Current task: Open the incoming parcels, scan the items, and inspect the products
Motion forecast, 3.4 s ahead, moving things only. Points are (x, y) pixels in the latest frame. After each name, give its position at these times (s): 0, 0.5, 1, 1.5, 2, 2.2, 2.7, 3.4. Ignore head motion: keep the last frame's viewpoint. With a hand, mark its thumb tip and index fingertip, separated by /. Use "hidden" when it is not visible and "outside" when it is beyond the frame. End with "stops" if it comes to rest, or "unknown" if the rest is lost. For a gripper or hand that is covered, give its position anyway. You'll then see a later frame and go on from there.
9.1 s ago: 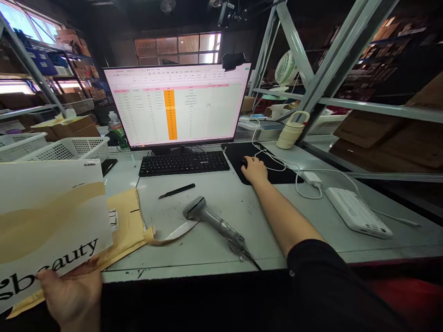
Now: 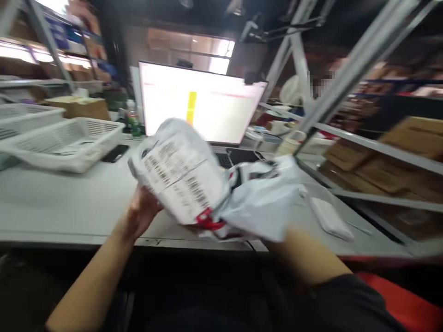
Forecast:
gray barcode scanner: (215, 206) (220, 205) (212, 195) (183, 200) (208, 192) (201, 206) (195, 199) (204, 212)
gray plastic mailer parcel: (208, 184) (148, 190) (151, 193) (140, 187) (157, 201) stops
left hand: (142, 188)/(153, 172) (124, 186)/(107, 179) (138, 194)/(103, 179) (141, 196)/(106, 178) (134, 193)/(127, 180) (132, 193)/(128, 180) stops

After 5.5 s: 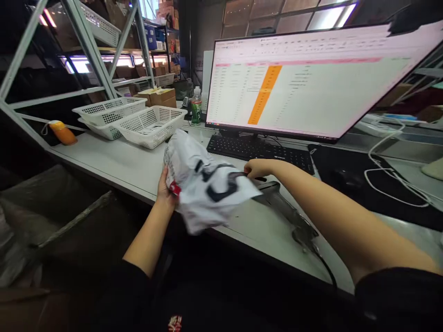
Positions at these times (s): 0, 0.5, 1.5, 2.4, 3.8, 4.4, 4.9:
slim black knife: hidden hidden hidden hidden (225, 184) (212, 185) (221, 187)
gray plastic mailer parcel: (201, 183) (203, 195) (203, 202) (204, 202) (193, 191) (198, 184) (199, 182)
left hand: (170, 163)/(178, 164) (177, 172)/(177, 162) (194, 173)/(198, 162) (194, 175)/(201, 167) (164, 197)/(167, 200) (185, 199)/(193, 192) (188, 196)/(184, 196)
right hand: (248, 177)/(247, 174) (218, 170)/(211, 175) (215, 184)/(204, 182) (215, 181)/(208, 178) (215, 180)/(213, 178) (199, 205)/(202, 190) (209, 198)/(206, 185)

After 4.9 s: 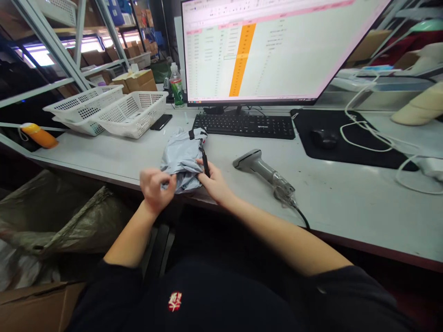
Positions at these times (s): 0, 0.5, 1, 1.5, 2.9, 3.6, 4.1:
slim black knife: (206, 162) (189, 171) (174, 134) (153, 116) hidden (274, 148) (293, 168)
gray plastic mailer parcel: (184, 161) (191, 159) (188, 156) (179, 164) (172, 167) (179, 165) (179, 167)
left hand: (176, 176)/(172, 176) (178, 179)/(183, 178) (178, 168)/(183, 168) unknown
right hand: (196, 174)/(192, 163) (176, 183)/(180, 186) (167, 148)/(173, 154) (155, 131)/(160, 136) (196, 144)/(184, 144) (272, 146)/(272, 148) (189, 180)/(187, 171)

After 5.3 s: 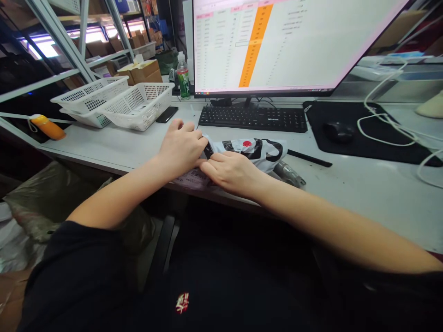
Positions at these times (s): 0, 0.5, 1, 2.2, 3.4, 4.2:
gray plastic mailer parcel: (225, 153) (234, 167) (214, 134) (202, 156) (195, 169) (196, 170)
left hand: (203, 151)/(201, 150) (202, 142)/(195, 140) (150, 126)/(153, 120) (152, 153)/(144, 159) (153, 171)/(153, 171) (183, 166)/(198, 142)
right hand: (207, 166)/(207, 171) (212, 170)/(208, 174) (208, 178)/(208, 172) (251, 160)/(263, 167) (223, 154)/(221, 173) (213, 185)/(199, 165)

